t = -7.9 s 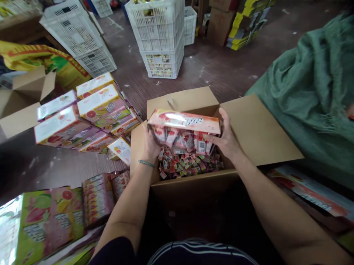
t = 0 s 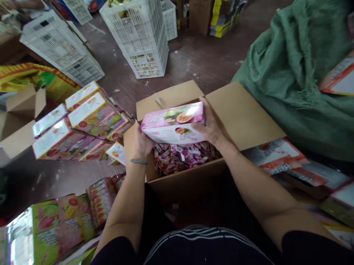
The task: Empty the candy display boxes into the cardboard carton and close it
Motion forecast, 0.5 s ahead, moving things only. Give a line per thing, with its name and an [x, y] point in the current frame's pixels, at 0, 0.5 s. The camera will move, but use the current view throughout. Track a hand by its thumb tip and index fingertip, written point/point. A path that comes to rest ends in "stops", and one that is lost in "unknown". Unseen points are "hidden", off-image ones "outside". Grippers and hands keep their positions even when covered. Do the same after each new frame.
left hand: [138, 120]/[154, 118] [131, 121]/[146, 116]
right hand: [187, 122]/[195, 101] [198, 107]/[196, 104]

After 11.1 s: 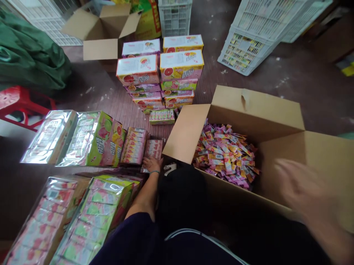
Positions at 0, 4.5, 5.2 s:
red-orange candy display box: [153, 153] [294, 132] [300, 132]
left hand: [162, 157]/[147, 155] [253, 101]/[264, 110] [244, 107]/[261, 117]

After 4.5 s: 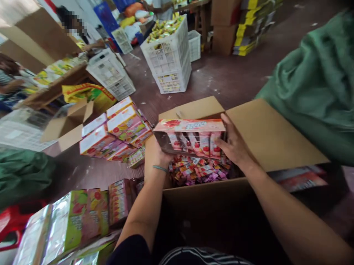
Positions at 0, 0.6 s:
right hand: [215, 135]/[220, 113] [222, 127]/[216, 110]

